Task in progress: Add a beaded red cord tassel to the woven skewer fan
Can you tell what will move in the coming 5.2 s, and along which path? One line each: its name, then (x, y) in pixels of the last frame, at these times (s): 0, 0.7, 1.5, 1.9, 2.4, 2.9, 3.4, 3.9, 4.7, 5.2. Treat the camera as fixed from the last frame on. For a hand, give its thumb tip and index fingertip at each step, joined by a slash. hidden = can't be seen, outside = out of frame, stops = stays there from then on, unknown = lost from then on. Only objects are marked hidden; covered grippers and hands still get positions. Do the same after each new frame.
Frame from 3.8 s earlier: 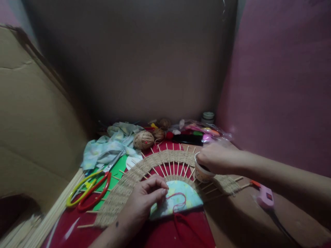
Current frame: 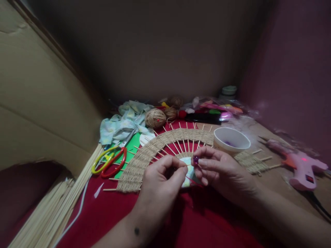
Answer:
purple bead: (195, 160) (193, 165) (193, 166) (193, 167) stops
right hand: (198, 162)/(196, 156) (196, 166)/(194, 161) (196, 167)/(195, 162) (195, 170)/(194, 164) (194, 169)/(193, 163) (195, 167)/(193, 164) (195, 166)/(193, 163) (196, 166)/(194, 163) (195, 167)/(194, 164) (195, 170)/(194, 165)

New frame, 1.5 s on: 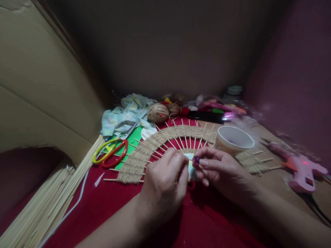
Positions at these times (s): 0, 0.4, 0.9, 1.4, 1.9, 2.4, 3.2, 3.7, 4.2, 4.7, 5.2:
left hand: (186, 164)/(191, 167) (185, 164)/(190, 169) (186, 165)/(190, 168) (188, 166)/(194, 169) (188, 166)/(195, 169) (188, 167)/(194, 170) (190, 164)/(195, 166) (190, 161)/(192, 168) stops

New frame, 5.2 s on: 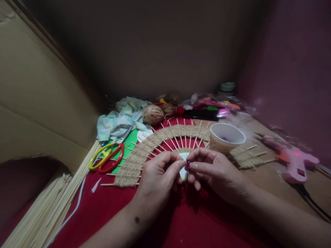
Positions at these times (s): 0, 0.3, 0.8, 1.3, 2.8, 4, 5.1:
left hand: (186, 161)/(185, 168) (186, 160)/(185, 168) (186, 160)/(185, 169) (186, 160)/(184, 168) (181, 153)/(179, 163) (187, 163)/(186, 169) (182, 159)/(181, 164)
right hand: (189, 166)/(188, 162) (189, 165)/(188, 160) (189, 166)/(189, 161) (188, 167)/(188, 162) (191, 167)/(184, 164) (191, 166)/(190, 174) (189, 170)/(178, 162)

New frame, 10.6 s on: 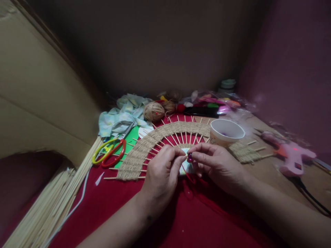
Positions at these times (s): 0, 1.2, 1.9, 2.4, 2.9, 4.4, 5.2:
red cord: (190, 180) (189, 184) (192, 181) (193, 182) (192, 182) (196, 184) (196, 182)
left hand: (183, 156)/(187, 160) (183, 159)/(188, 162) (184, 160)/(189, 157) (182, 160)/(187, 162) (182, 160)/(187, 163) (186, 161)/(191, 157) (189, 164)/(188, 154)
right hand: (190, 154)/(190, 155) (190, 156)/(190, 156) (190, 156)/(191, 155) (190, 154)/(190, 155) (190, 155)/(190, 155) (191, 165)/(189, 154) (190, 156)/(190, 154)

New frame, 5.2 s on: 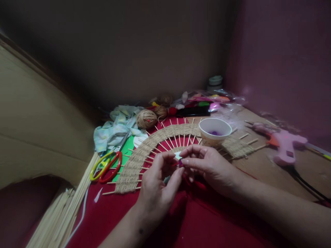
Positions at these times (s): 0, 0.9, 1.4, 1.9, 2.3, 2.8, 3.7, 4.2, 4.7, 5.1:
red cord: (189, 187) (186, 188) (188, 187) (187, 188) (185, 192) (184, 193) (184, 189) (185, 193) (184, 190) (179, 186)
left hand: (181, 169)/(179, 159) (176, 166)/(180, 165) (176, 167)/(180, 165) (176, 168)/(180, 166) (177, 167)/(180, 169) (177, 166)/(182, 168) (176, 167)/(182, 166) (182, 166)/(181, 161) (180, 162)/(182, 168) (180, 163)/(179, 169)

